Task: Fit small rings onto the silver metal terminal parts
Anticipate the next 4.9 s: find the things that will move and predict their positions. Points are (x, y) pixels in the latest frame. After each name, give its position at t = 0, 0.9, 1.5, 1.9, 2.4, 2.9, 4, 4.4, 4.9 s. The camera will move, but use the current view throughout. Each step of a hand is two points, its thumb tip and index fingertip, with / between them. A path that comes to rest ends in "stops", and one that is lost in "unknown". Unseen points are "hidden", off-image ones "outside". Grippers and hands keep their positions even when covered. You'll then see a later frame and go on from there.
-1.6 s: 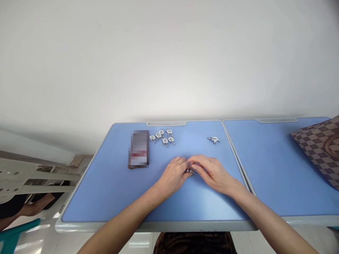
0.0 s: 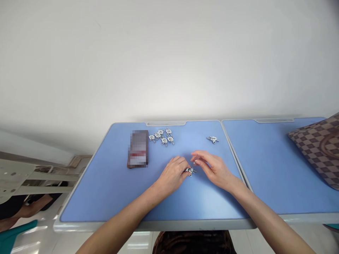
right hand: (199, 161)/(191, 156) (198, 165)/(189, 160) (197, 164)/(188, 157) (194, 164)/(193, 161) (194, 165)/(195, 164) (199, 162)/(190, 157) (195, 162)/(192, 157) (199, 163)/(190, 157) (196, 163)/(196, 165)

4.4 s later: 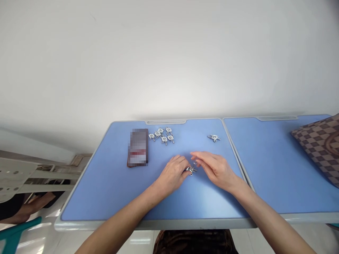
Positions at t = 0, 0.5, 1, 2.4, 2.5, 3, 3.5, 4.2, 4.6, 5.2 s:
thin metal hex key: (194, 164) hidden hidden hidden hidden (195, 165) (223, 141) hidden hidden hidden
left hand: (190, 171)/(190, 171) (190, 170)/(191, 171) (191, 171)/(192, 172) (191, 171)/(190, 173) (191, 171)/(190, 172) (191, 172)/(192, 171) (192, 173)/(190, 171) (188, 175)/(201, 175) (191, 174)/(194, 166) (192, 173)/(194, 172)
right hand: (200, 162)/(190, 156) (196, 162)/(196, 164) (194, 163)/(192, 168) (191, 164)/(199, 168) (192, 162)/(198, 166) (195, 163)/(193, 165) (219, 143)/(215, 147) (222, 164)/(218, 164) (209, 159)/(208, 162) (202, 165)/(201, 169)

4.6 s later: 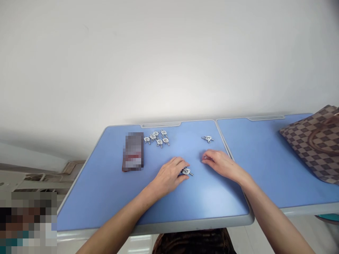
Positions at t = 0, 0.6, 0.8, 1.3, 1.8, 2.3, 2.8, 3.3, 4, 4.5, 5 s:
thin metal hex key: hidden hidden hidden hidden hidden hidden hidden (203, 164) (194, 164) (190, 166) (189, 166)
left hand: (187, 176)/(190, 168) (188, 174)/(190, 174) (188, 175)/(190, 175) (188, 174)/(189, 174) (188, 174)/(190, 172) (188, 174)/(190, 173) (188, 173)/(189, 173) (187, 173)/(191, 173) (187, 171)/(190, 169) stops
right hand: (204, 160)/(204, 162) (197, 166)/(197, 170) (196, 168)/(197, 172) (191, 168)/(194, 174) (190, 168)/(197, 172) (189, 168)/(197, 172) (189, 165)/(194, 169) (202, 152)/(199, 160) (197, 160)/(195, 152) (195, 162)/(190, 156) (194, 163)/(189, 157)

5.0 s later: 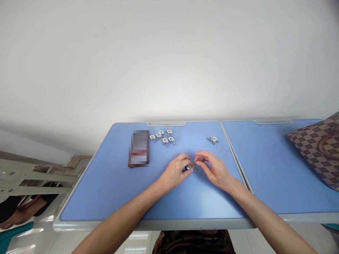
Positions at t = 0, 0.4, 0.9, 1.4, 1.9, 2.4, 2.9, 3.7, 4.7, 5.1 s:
right hand: (199, 162)/(195, 156) (203, 161)/(195, 156) (197, 159)/(194, 160) (198, 160)/(188, 154) (194, 158)/(189, 158) (196, 161)/(194, 161) (196, 160)/(190, 153) (196, 160)/(190, 151) (196, 162)/(189, 155) (195, 161)/(193, 157)

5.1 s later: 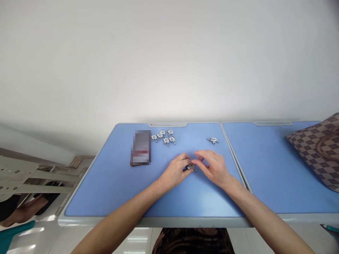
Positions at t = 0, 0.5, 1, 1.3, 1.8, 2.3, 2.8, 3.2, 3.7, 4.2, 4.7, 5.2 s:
silver metal terminal part: (190, 167) (190, 167) (190, 167) (190, 167) (190, 167) (191, 166) (189, 166) (190, 167) (190, 167) (190, 165) (190, 166) (197, 174)
left hand: (193, 169)/(196, 166) (193, 169)/(196, 167) (193, 169)/(196, 167) (194, 169)/(196, 167) (193, 169)/(196, 167) (194, 169)/(195, 168) (191, 168)/(194, 166) (191, 169)/(194, 168) (192, 169)/(195, 167) (191, 166)/(192, 165) (194, 171)/(194, 169) (198, 176)/(197, 174)
right hand: (195, 160)/(194, 156) (196, 160)/(193, 156) (195, 161)/(194, 159) (199, 162)/(190, 150) (198, 159)/(193, 154) (192, 160)/(193, 162) (193, 158)/(196, 160) (192, 156)/(197, 159) (193, 159)/(194, 163) (187, 156)/(196, 160) (186, 151)/(197, 156) (187, 149)/(200, 157)

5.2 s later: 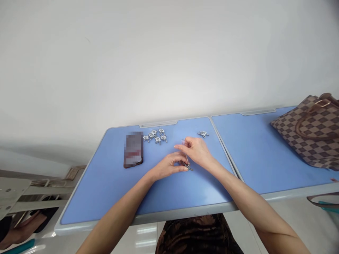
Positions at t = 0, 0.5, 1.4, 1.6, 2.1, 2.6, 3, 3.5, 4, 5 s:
silver metal terminal part: (188, 168) (183, 164) (183, 164) (182, 164) (182, 163) (181, 163) (180, 160) stops
left hand: (188, 169)/(188, 168) (184, 167)/(186, 165) (184, 166)/(188, 164) (184, 167)/(187, 163) (184, 165)/(185, 164) (184, 165)/(185, 164) (182, 161)/(183, 162) stops
right hand: (175, 145)/(189, 151) (180, 149)/(187, 154) (177, 151)/(187, 159) (178, 149)/(185, 157) (185, 153)/(185, 160) (183, 152)/(186, 160) (183, 150)/(185, 157) (188, 149)/(187, 150) (187, 152)/(185, 154) (183, 154)/(186, 156)

